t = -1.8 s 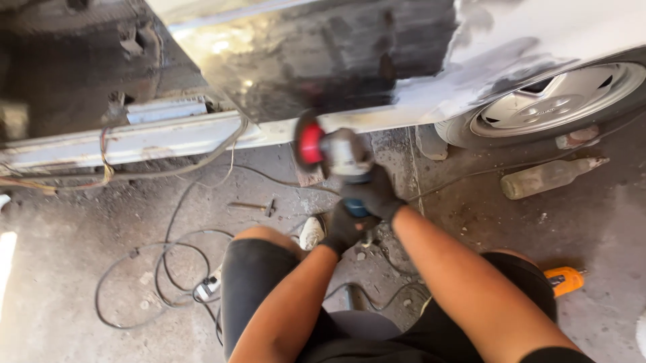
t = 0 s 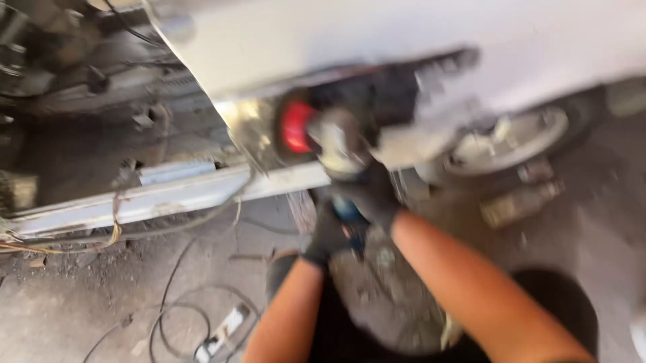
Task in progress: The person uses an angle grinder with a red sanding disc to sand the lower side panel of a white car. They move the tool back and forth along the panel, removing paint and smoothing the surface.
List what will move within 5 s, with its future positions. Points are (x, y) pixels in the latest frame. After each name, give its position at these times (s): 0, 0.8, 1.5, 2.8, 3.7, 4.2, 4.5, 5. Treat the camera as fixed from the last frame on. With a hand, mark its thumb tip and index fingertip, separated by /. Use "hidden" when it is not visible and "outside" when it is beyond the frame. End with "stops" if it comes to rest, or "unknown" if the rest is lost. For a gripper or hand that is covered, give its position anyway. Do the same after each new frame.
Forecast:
angle grinder with red sanding disc: (339, 156) (421, 183) (372, 179) (409, 154) (411, 157) (418, 154) (421, 154) (428, 152)
left hand: (366, 200)/(359, 189) (427, 248)/(424, 223) (405, 248)/(391, 221) (436, 212)/(416, 192) (434, 213)/(416, 194) (437, 210)/(420, 192) (440, 209)/(423, 192) (447, 206)/(429, 189)
right hand: (332, 178)/(341, 160) (401, 174)/(413, 190) (406, 207)/(398, 178) (395, 181)/(399, 158) (392, 183)/(398, 158) (397, 179)/(408, 152) (400, 178)/(411, 149) (409, 175)/(420, 149)

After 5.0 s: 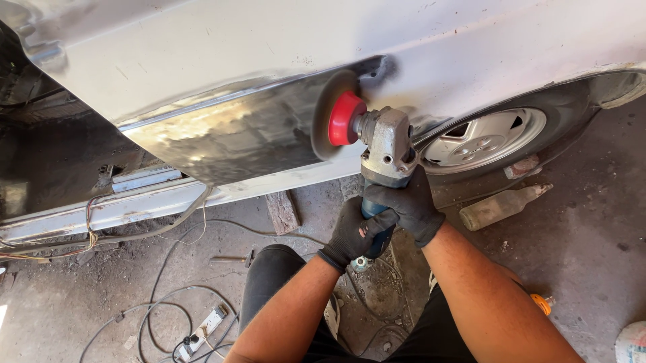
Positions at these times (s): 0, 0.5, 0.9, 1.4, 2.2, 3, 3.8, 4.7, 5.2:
angle grinder with red sanding disc: (385, 161) (397, 159) (408, 157) (392, 159) (363, 169) (361, 170) (353, 172) (358, 163) (354, 170)
left hand: (404, 228)/(389, 203) (412, 225)/(398, 200) (418, 220)/(404, 196) (407, 222)/(393, 199) (390, 234)/(379, 212) (385, 237)/(375, 215) (378, 230)/(369, 210) (384, 218)/(375, 200) (381, 232)/(372, 213)
right hand: (362, 191)/(375, 157) (371, 187)/(386, 153) (371, 186)/(388, 150) (363, 190)/(381, 150) (348, 202)/(359, 164) (344, 201)/(355, 172) (335, 200)/(347, 167) (342, 196)/(353, 165) (339, 201)/(350, 165)

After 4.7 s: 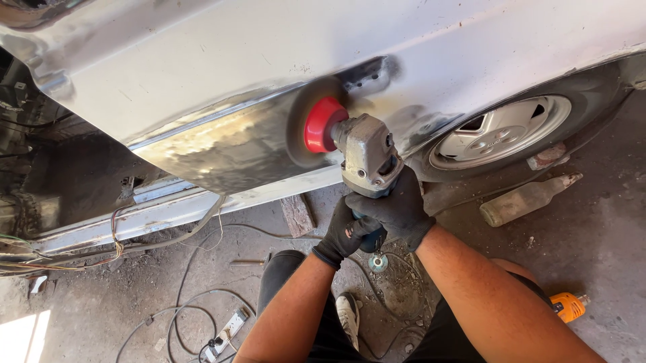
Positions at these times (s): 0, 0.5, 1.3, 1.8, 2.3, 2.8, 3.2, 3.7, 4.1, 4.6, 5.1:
angle grinder with red sanding disc: (365, 167) (362, 175) (370, 175) (379, 168) (381, 167) (387, 167) (394, 164) (401, 162) (402, 163) (390, 168) (374, 175)
left hand: (395, 223)/(385, 204) (393, 238)/(384, 217) (391, 251)/(383, 229) (394, 242)/(386, 223) (396, 241)/(389, 222) (401, 241)/(393, 223) (406, 237)/(398, 220) (411, 235)/(404, 218) (410, 235)/(403, 218) (402, 238)/(396, 222) (393, 246)/(388, 230)
right hand: (351, 202)/(361, 169) (348, 207)/(357, 170) (352, 208)/(363, 174) (359, 201)/(371, 171) (359, 199)/(374, 168) (364, 199)/(377, 172) (365, 195)/(379, 166) (374, 193)/(387, 165) (380, 189)/(387, 164) (364, 200)/(378, 171) (353, 205)/(365, 173)

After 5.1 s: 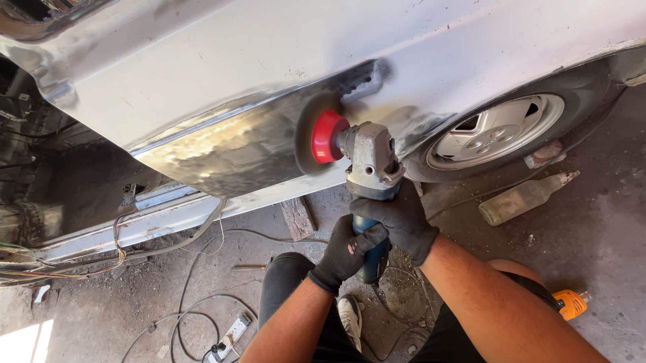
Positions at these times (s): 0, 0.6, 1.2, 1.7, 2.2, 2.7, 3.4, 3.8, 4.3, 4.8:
angle grinder with red sanding disc: (369, 174) (373, 175) (379, 173) (384, 172) (387, 170) (391, 167) (396, 166) (392, 167) (386, 170) (391, 160)
left hand: (389, 244)/(384, 228) (389, 244)/(385, 229) (395, 240)/(391, 227) (398, 239)/(394, 227) (399, 238)/(396, 225) (403, 235)/(399, 223) (407, 232)/(402, 222) (403, 233)/(400, 223) (400, 235)/(397, 226) (401, 225)/(398, 217)
right hand: (350, 205)/(361, 172) (351, 207)/(362, 175) (353, 204)/(369, 167) (359, 202)/(374, 170) (362, 200)/(377, 170) (363, 196)/(378, 169) (369, 195)/(381, 170) (367, 195)/(379, 170) (363, 200)/(374, 174) (364, 190)/(378, 161)

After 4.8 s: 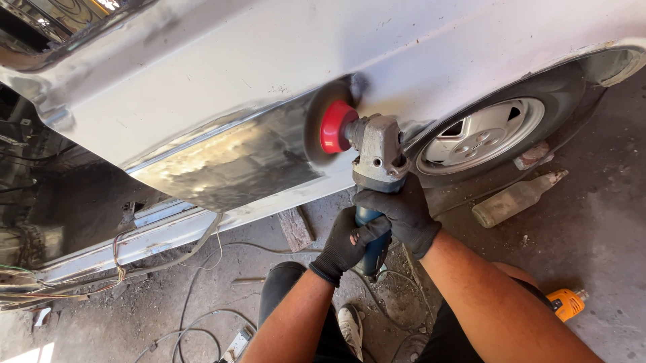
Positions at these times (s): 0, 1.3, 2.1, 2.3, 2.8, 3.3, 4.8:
angle grinder with red sanding disc: (376, 166) (350, 189) (361, 186) (366, 185) (373, 182) (382, 179) (368, 187)
left hand: (388, 229)/(386, 221) (368, 245)/(370, 240) (375, 241)/(378, 237) (378, 239)/(381, 235) (382, 233)/(385, 232) (390, 231)/(393, 228) (379, 239)/(382, 239)
right hand: (351, 196)/(363, 168) (333, 218)/(342, 185) (341, 215)/(351, 183) (345, 214)/(359, 178) (349, 210)/(362, 179) (363, 207)/(368, 188) (349, 216)/(363, 183)

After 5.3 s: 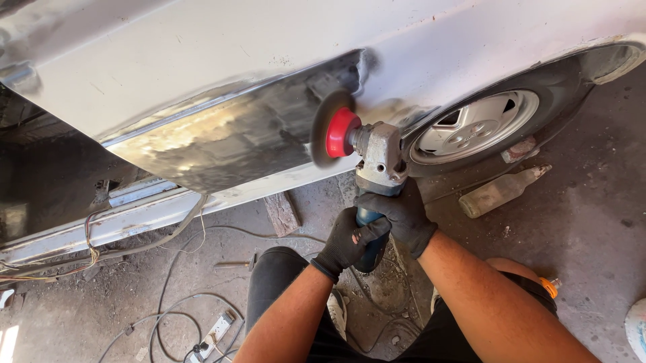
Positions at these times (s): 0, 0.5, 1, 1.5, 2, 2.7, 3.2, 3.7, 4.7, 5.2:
angle grinder with red sanding disc: (378, 170) (382, 170) (362, 175) (363, 179) (374, 176) (387, 172) (374, 176) (355, 183) (369, 179) (375, 177)
left hand: (386, 224)/(386, 225) (389, 221)/(386, 226) (373, 228)/(373, 231) (375, 230)/(374, 233) (383, 229)/(382, 231) (392, 223)/(391, 225) (383, 227)/(383, 228) (370, 234)/(370, 234) (379, 230)/(379, 229) (383, 227)/(383, 227)
right hand: (359, 195)/(367, 170) (358, 199)/(370, 172) (342, 207)/(354, 176) (343, 208)/(354, 178) (350, 206)/(362, 174) (363, 193)/(370, 177) (352, 207)/(365, 177) (341, 214)/(349, 186) (349, 209)/(362, 177) (353, 205)/(365, 177)

